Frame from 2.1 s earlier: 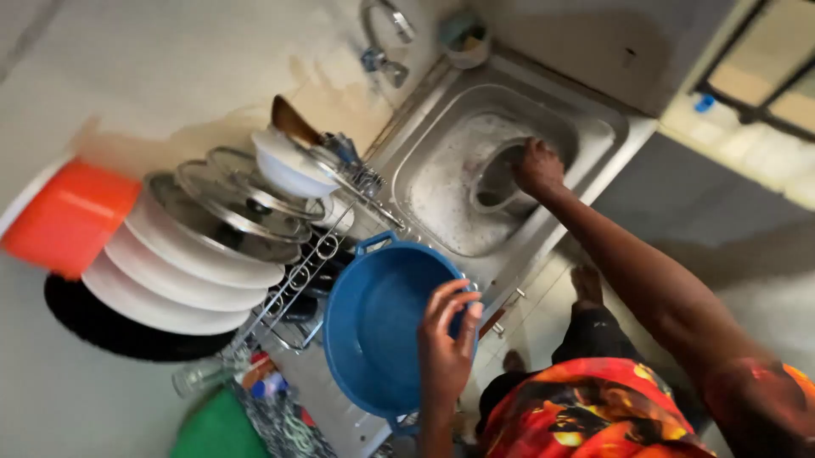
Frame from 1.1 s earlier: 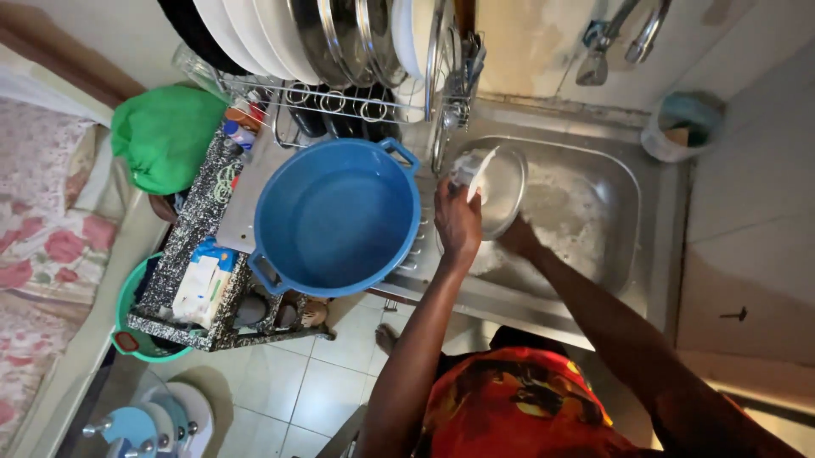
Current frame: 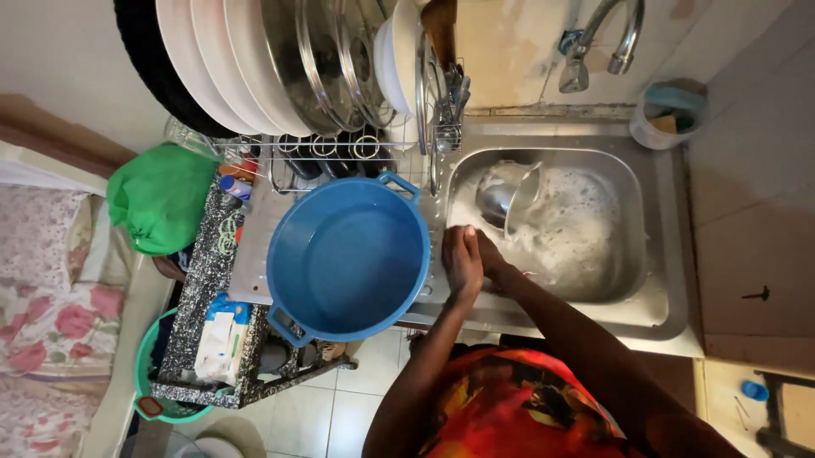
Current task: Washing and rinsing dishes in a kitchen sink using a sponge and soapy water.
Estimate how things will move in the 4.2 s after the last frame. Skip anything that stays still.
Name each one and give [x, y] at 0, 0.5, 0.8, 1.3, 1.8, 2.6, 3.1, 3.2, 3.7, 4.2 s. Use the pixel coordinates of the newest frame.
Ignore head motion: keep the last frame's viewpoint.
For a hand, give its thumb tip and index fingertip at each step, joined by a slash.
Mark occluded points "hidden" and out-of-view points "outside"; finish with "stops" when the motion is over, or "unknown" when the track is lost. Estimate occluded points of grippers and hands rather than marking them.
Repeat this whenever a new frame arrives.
small metal pot: [508, 197] [508, 197] [508, 197] [508, 197] [508, 197] [508, 197] [505, 199] [508, 208] [516, 217] [539, 239]
pink sponge: hidden hidden [564, 276] [539, 281] [537, 272] [558, 247] [571, 231] [582, 228] [604, 210] [590, 203]
left hand: [471, 228]/[471, 236] [495, 258]/[489, 256] [495, 244]/[491, 239] [544, 252]/[543, 257] [528, 245]/[526, 259] [547, 231]/[546, 237] [481, 221]/[467, 216] [490, 224]/[486, 224] [516, 229]/[514, 232] [504, 218]/[495, 211]
right hand: [476, 275]/[472, 264] [506, 271]/[490, 259] [508, 275]/[493, 267] [536, 273]/[536, 260] [549, 256]/[542, 253] [577, 250]/[563, 236] [586, 221]/[583, 227] [603, 220]/[599, 224] [618, 204]/[605, 201] [592, 214]/[576, 208]

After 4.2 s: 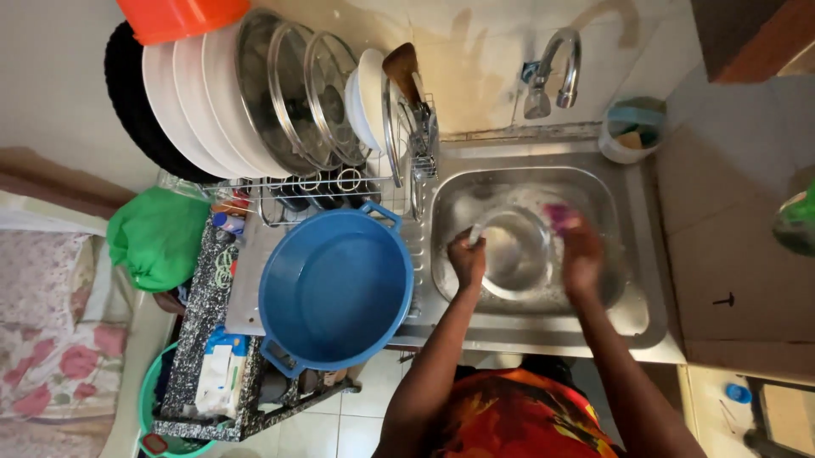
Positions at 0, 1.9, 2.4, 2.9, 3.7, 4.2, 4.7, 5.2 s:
small metal pot: [513, 253] [536, 223] [537, 223] [525, 256] [474, 240] [487, 247] [526, 220] [526, 217]
pink sponge: [559, 216] [517, 260] hidden hidden hidden hidden hidden hidden
left hand: [486, 233]/[477, 226] [505, 216]/[503, 197] [489, 222]/[483, 208] [493, 233]/[496, 223] [491, 230]/[484, 215] [481, 228]/[485, 216] [498, 227]/[502, 201] [489, 234]/[490, 204]
right hand: [564, 225]/[550, 220] [520, 274]/[510, 257] [500, 261]/[497, 253] [549, 271]/[537, 250] [502, 298]/[484, 286] [522, 288]/[512, 274] [533, 242]/[538, 235] [511, 231]/[506, 222]

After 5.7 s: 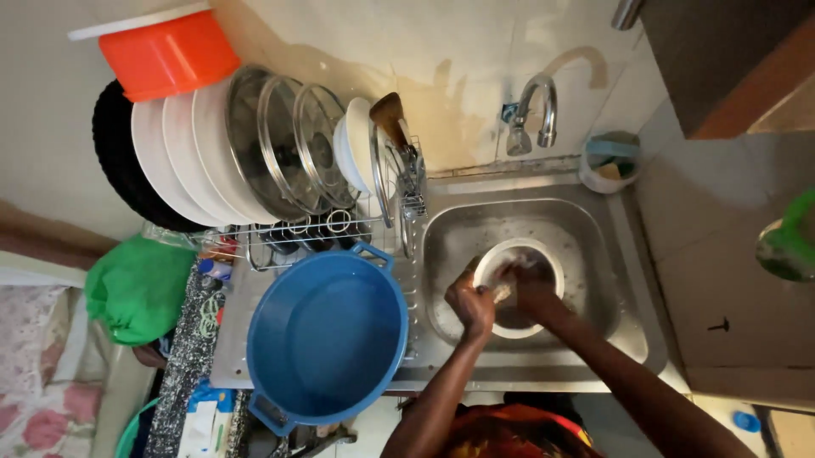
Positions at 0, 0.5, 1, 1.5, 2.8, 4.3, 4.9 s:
small metal pot: [518, 288] [521, 285] [528, 288] [528, 268] [516, 284] [516, 268] [523, 285]
pink sponge: [516, 267] [518, 260] [520, 254] [522, 247] [508, 263] hidden [502, 246]
left hand: [489, 281]/[479, 257] [493, 279]/[488, 256] [487, 289]/[491, 277] [488, 273]/[490, 253] [483, 274]/[490, 249] [492, 251]/[484, 241] [501, 263]/[497, 257]
right hand: [507, 299]/[497, 277] [502, 309]/[491, 283] [502, 305]/[498, 270] [510, 297]/[505, 275] [507, 287]/[498, 267] [484, 297]/[479, 278] [502, 252]/[504, 243]

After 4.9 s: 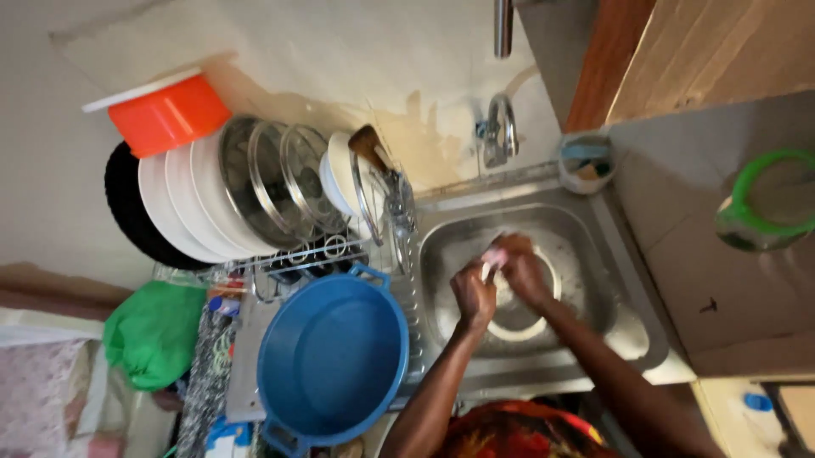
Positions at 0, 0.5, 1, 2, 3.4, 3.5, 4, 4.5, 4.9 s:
small metal pot: [520, 293] [525, 298] [516, 290] [502, 276] [507, 261] [507, 275] [512, 264] [496, 265] [514, 276]
pink sponge: [495, 258] [511, 251] [537, 246] [534, 246] [475, 263] [501, 247] [502, 243] [520, 227] [535, 213]
left hand: [496, 274]/[491, 269] [492, 276]/[485, 275] [498, 269]/[492, 279] [470, 271]/[463, 278] [474, 274]/[467, 261] [472, 276]/[467, 261] [481, 250]/[475, 240] [469, 250]/[460, 247] [475, 252]/[480, 271]
right hand: [497, 264]/[497, 255] [505, 256]/[509, 247] [531, 246]/[531, 236] [544, 241]/[541, 248] [481, 281]/[470, 266] [490, 266]/[485, 269] [498, 270]/[490, 262] [510, 300]/[511, 297] [522, 221]/[520, 218]

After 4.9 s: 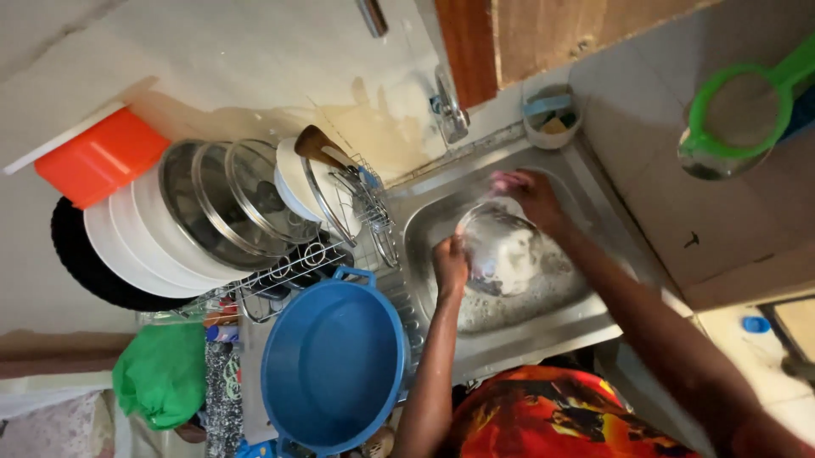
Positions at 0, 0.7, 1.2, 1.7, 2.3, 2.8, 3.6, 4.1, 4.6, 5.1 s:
small metal pot: [499, 247] [482, 263] [485, 262] [490, 265] [490, 268] [496, 267] [487, 234] [501, 261] [462, 251] [457, 269]
pink sponge: [507, 181] [507, 230] [497, 212] [475, 262] hidden hidden hidden hidden [518, 210] [500, 218]
left hand: [456, 230]/[464, 248] [444, 255]/[452, 257] [446, 249]/[465, 264] [445, 249]/[460, 256] [458, 246]/[470, 255] [465, 236]/[474, 272] [429, 255]/[440, 243] [475, 233]/[474, 263] [443, 242]/[450, 259] [435, 261]/[437, 265]
right hand: [495, 191]/[493, 188] [498, 229]/[495, 232] [496, 225]/[495, 223] [479, 263]/[483, 257] [487, 234]/[473, 230] [491, 243]/[473, 233] [515, 209]/[514, 221] [493, 212]/[488, 211] [518, 215]/[512, 204] [492, 229]/[492, 226]

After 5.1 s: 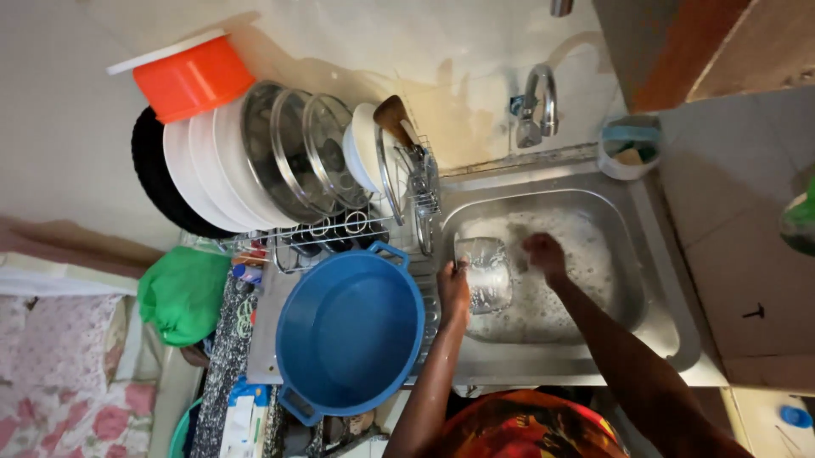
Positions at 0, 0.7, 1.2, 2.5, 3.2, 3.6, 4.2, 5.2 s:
small metal pot: [483, 274] [521, 267] [515, 261] [521, 258] [516, 254] [535, 250] [484, 254] [537, 269]
pink sponge: [541, 235] [511, 238] [515, 240] hidden [523, 220] hidden hidden [545, 221]
left hand: [464, 260]/[464, 264] [505, 250]/[507, 267] [517, 256]/[510, 271] [501, 238]/[501, 267] [509, 242]/[503, 260] [508, 250]/[500, 275] [462, 247]/[479, 261] [510, 252]/[503, 286]
right hand: [527, 244]/[527, 241] [521, 237]/[512, 231] [523, 243]/[520, 220] [521, 246]/[518, 230] [518, 227]/[515, 228] [547, 218]/[540, 229] [521, 252]/[515, 233] [545, 212]/[536, 210]

